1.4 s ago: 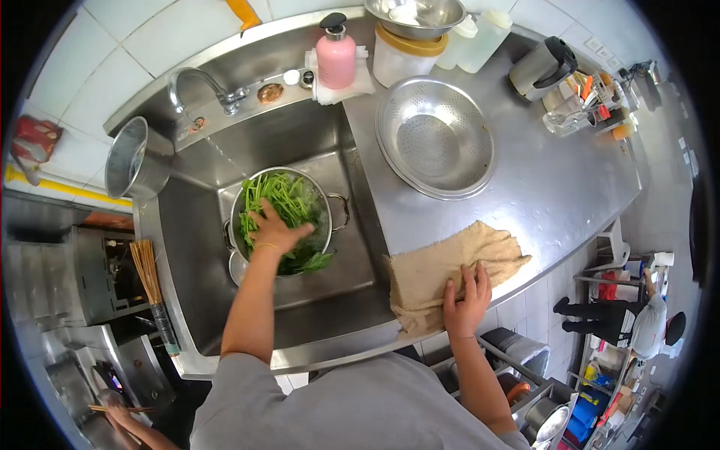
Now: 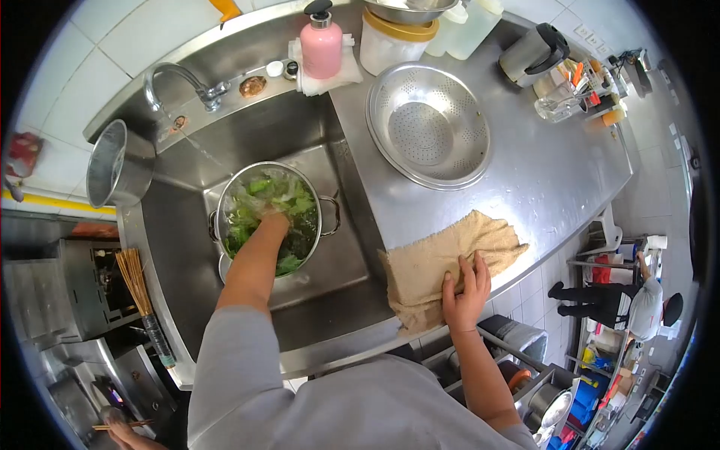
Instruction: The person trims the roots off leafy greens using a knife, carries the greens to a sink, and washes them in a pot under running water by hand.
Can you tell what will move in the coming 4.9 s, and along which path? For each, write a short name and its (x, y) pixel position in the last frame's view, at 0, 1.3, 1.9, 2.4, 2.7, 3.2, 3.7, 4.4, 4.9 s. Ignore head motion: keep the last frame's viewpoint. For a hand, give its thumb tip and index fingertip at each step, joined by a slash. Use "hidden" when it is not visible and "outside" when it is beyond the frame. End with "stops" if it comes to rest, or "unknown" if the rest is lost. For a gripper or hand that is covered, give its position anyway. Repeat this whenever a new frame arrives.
bunch of leafy greens: (270, 214) (262, 215) (276, 219) (269, 216) (270, 216) (274, 227) (259, 213) (273, 218) (254, 218)
left hand: (278, 231)/(280, 218) (292, 218)/(284, 200) (265, 219)/(256, 195) (267, 215)/(255, 209) (275, 219)/(264, 216) (253, 222)/(250, 207) (294, 226)/(290, 207) (259, 205)/(255, 186) (281, 223)/(282, 205)

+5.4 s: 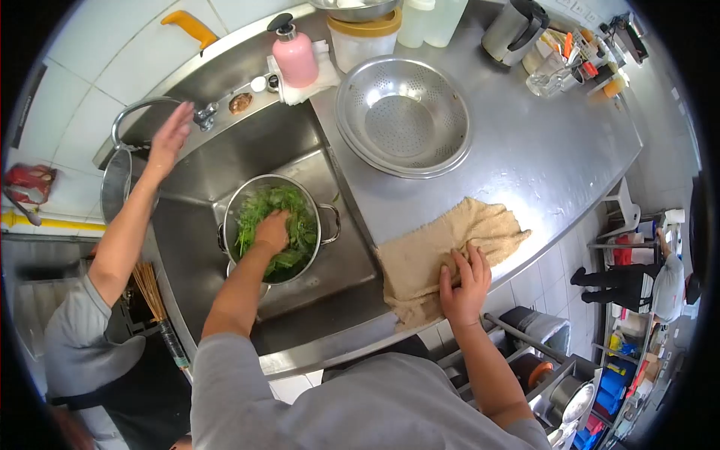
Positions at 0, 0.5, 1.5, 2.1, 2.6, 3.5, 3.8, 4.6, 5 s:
bunch of leafy greens: (277, 227) (280, 233) (299, 236) (294, 220) (298, 227) (293, 213) (294, 215) (288, 210) (296, 214)
left hand: (286, 219)/(281, 208) (279, 221)/(261, 206) (308, 259)/(293, 239) (310, 227)/(303, 225) (318, 262)/(309, 241) (311, 255)/(304, 246) (300, 230)/(291, 231) (311, 220)/(305, 207) (296, 233)/(286, 206)

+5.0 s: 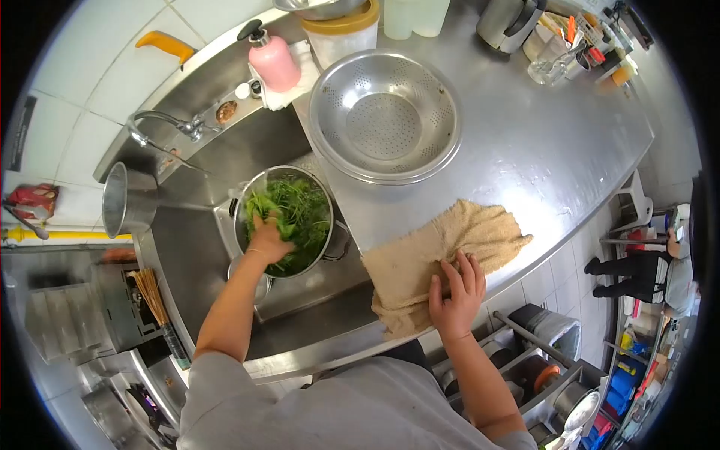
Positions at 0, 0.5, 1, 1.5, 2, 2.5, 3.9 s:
steel stockpot with two handles: (285, 222) (285, 222) (285, 222) (285, 222) (285, 222) (285, 222) (256, 254)
bunch of leafy greens: (286, 219) (287, 219) (292, 219) (279, 226) (273, 226) (269, 230) (250, 249)
perforated steel colander: (384, 117) (384, 117) (384, 117) (384, 117) (398, 123) (258, 263) (253, 199)
left hand: (287, 238)/(278, 211) (298, 224)/(294, 210) (290, 241)/(283, 228) (296, 243)/(294, 229) (315, 247)/(298, 225) (268, 312)/(272, 298) (241, 233)/(241, 236)
right hand: (438, 275)/(445, 261) (439, 277)/(445, 263) (436, 276)/(443, 262) (401, 244)/(406, 210) (413, 201)/(412, 185) (292, 343)/(280, 336) (280, 291)/(292, 283)

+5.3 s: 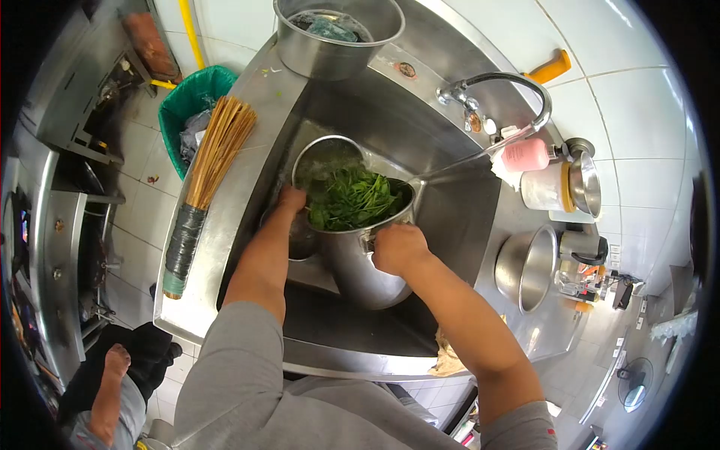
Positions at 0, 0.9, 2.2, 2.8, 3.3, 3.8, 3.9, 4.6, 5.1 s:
steel stockpot with two handles: (363, 242) (381, 252) (385, 284) (386, 294) (389, 296) (398, 293) (399, 294) (397, 293) (406, 299)
bunch of leafy greens: (353, 199) (361, 217) (367, 210) (369, 209) (369, 208) (369, 199) (369, 197) (362, 197) (361, 195)
perforated steel colander: (328, 162) (336, 175) (357, 184) (358, 184) (361, 184) (372, 168) (372, 167) (377, 166) hidden
left hand: (301, 188)/(293, 186) (303, 203)/(301, 202) (334, 219)/(334, 207) (336, 221)/(335, 212) (340, 218)/(341, 208) (343, 217)/(344, 213) (343, 216)/(343, 211) (345, 215)/(342, 212) (342, 209)/(345, 209)
right hand: (381, 251)/(387, 248) (390, 274)/(394, 272) (410, 274)/(376, 235) (407, 273)/(373, 231) (402, 267)/(378, 233) (407, 263)/(379, 227) (406, 263)/(378, 225) (409, 265)/(367, 220) (409, 260)/(383, 222)

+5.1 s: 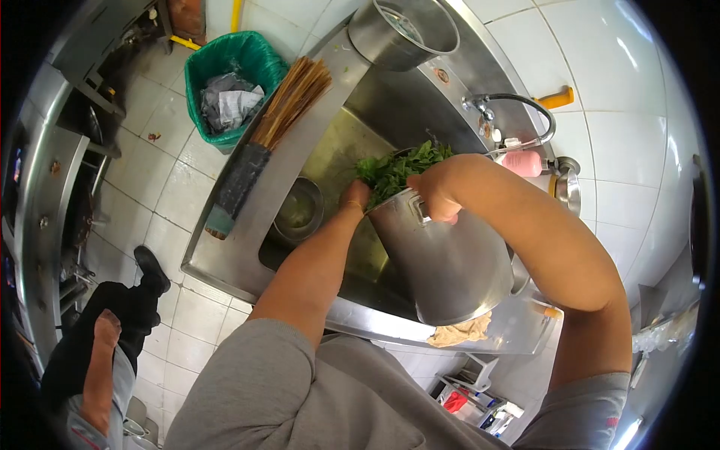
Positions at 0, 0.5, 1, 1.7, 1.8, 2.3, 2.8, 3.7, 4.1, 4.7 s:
steel stockpot with two handles: (441, 253) (442, 253) (460, 245) (461, 244) (448, 242) (419, 207) (405, 185) (401, 191) (408, 212) (413, 200)
bunch of leafy greens: (401, 169) (396, 170) (390, 170) (402, 167) (405, 167) (413, 167) (408, 166) (414, 198) (417, 216) (421, 199)
perforated steel colander: hidden hidden hidden hidden hidden hidden hidden (375, 105) (380, 112) (460, 186)
left hand: (365, 183)/(365, 184) (369, 188)/(367, 189) (382, 183)/(385, 183) (381, 181)/(382, 185) (372, 180)/(372, 182) (351, 169)/(346, 173) (342, 169)/(336, 169) (359, 124)/(356, 117) (369, 138)/(368, 137) (451, 204)/(474, 183)
right hand: (453, 218)/(426, 191) (455, 213)/(417, 180) (466, 198)/(428, 170) (476, 204)/(429, 167) (475, 204)/(430, 172) (454, 225)/(434, 204) (445, 217)/(436, 201) (422, 245)/(423, 234) (422, 265)/(425, 256) (441, 278)/(458, 257)

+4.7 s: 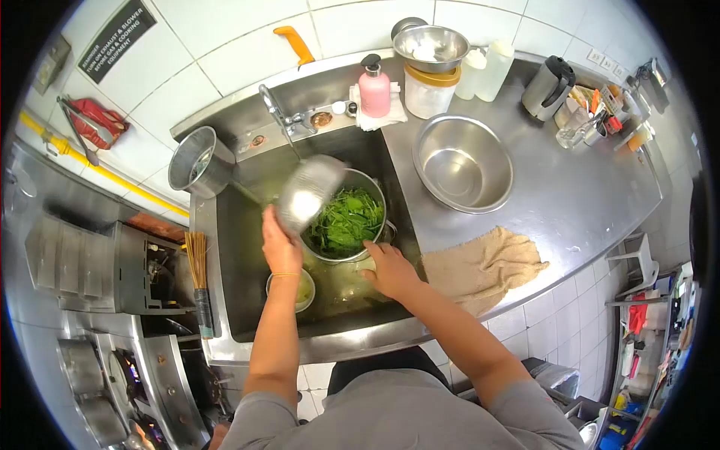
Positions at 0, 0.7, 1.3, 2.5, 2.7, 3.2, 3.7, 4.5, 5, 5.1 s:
perforated steel colander: (309, 195) (342, 217) (453, 150) (473, 158) stops
left hand: (286, 226)/(269, 202) (294, 234)/(298, 205) (307, 201)/(287, 173) (322, 193)/(326, 182) (360, 233)/(371, 226) (311, 252)/(312, 224) (289, 221)/(292, 213) (283, 225)/(281, 223) (341, 214)/(342, 204) (313, 196)/(313, 191)
right hand: (366, 271)/(368, 240) (418, 278)/(433, 236) (450, 198)/(445, 188) (424, 295)/(435, 272) stops

